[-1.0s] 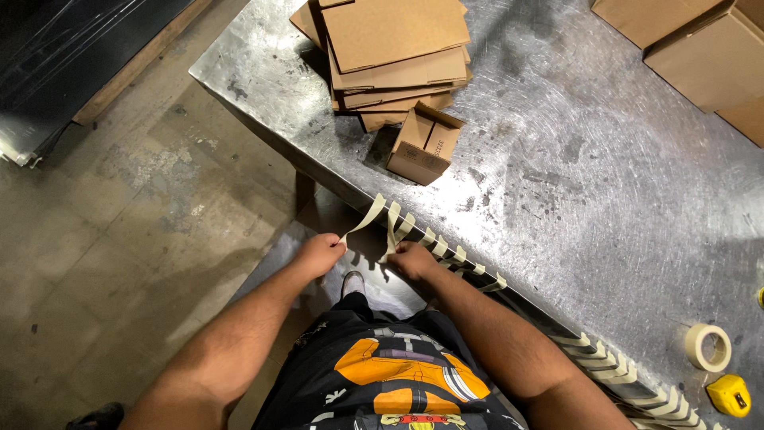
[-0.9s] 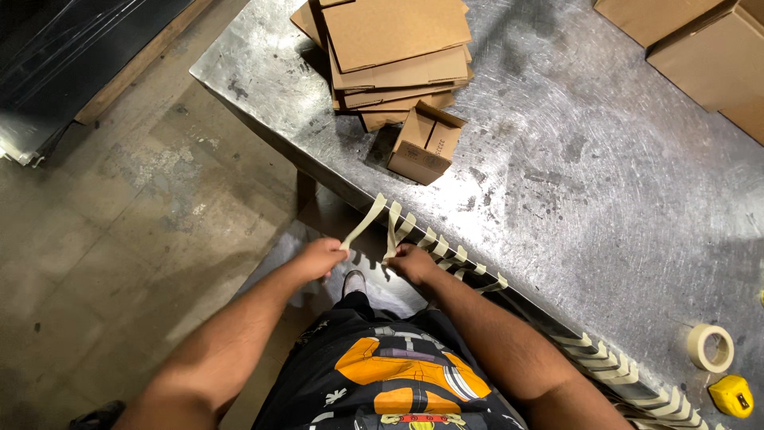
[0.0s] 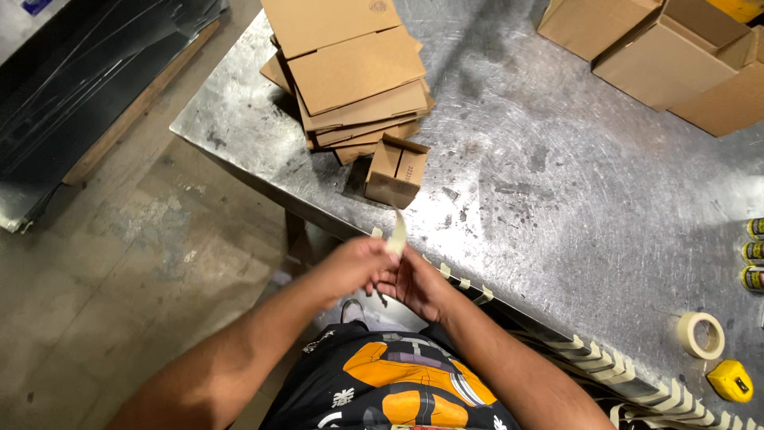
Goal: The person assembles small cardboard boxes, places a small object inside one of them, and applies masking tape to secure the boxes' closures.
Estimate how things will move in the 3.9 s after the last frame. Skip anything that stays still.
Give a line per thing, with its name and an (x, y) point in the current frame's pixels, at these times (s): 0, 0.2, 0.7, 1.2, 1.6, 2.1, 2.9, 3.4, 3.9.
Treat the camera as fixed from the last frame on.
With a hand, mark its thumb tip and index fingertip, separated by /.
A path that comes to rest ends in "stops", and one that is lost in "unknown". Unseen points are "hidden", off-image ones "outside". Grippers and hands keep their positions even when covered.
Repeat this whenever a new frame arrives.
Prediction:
small cardboard box: (396, 172) (396, 172) (396, 172) (402, 178) (397, 179) (457, 178) (604, 244) stops
strip of masking tape: (396, 236) (411, 244) (442, 247) (491, 255) (500, 258) (556, 250) (614, 226) (596, 229) (601, 231)
left hand: (397, 260)/(397, 266) (401, 270)/(400, 281) (410, 278)/(409, 278) (412, 179)/(419, 148) (404, 187)/(400, 167) (453, 210)/(468, 170) (613, 249)/(615, 228) (605, 250)/(600, 222) (602, 223)/(597, 223)
right hand: (397, 241)/(374, 253) (412, 241)/(397, 233) (442, 240)/(442, 243) (489, 254)/(484, 250) (500, 257)/(494, 254) (555, 247)/(549, 244) (624, 232)/(614, 231) (602, 230)/(602, 235) (600, 230)/(602, 237)

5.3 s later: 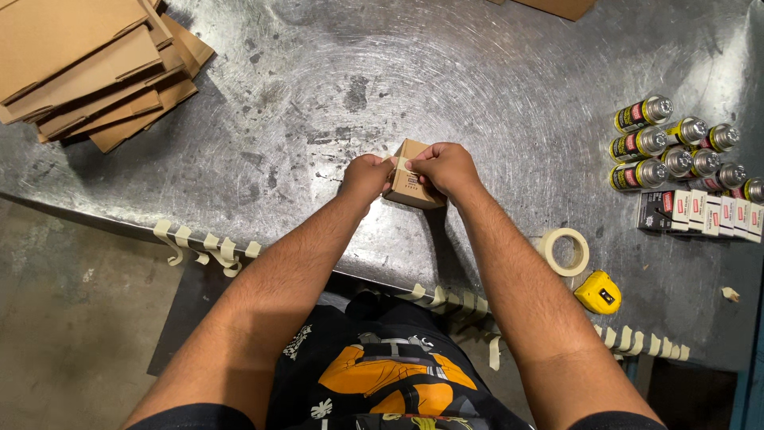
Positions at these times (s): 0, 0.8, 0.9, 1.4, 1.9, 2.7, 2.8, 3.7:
strip of masking tape: (409, 166) (422, 173) (426, 172) (433, 175) (428, 176) (431, 173) (431, 174) (425, 170)
left hand: (395, 162)/(393, 169) (424, 184)/(422, 144) (424, 184)/(423, 146) (433, 199)/(421, 149) (432, 197)/(419, 149) (432, 198)/(419, 148) (433, 198)/(421, 148) (408, 207)/(416, 132)
right hand: (410, 168)/(414, 167) (420, 173)/(429, 162) (432, 176)/(438, 168) (462, 179)/(464, 165) (449, 180)/(459, 164) (444, 186)/(451, 175) (431, 182)/(446, 173) (451, 194)/(442, 187)

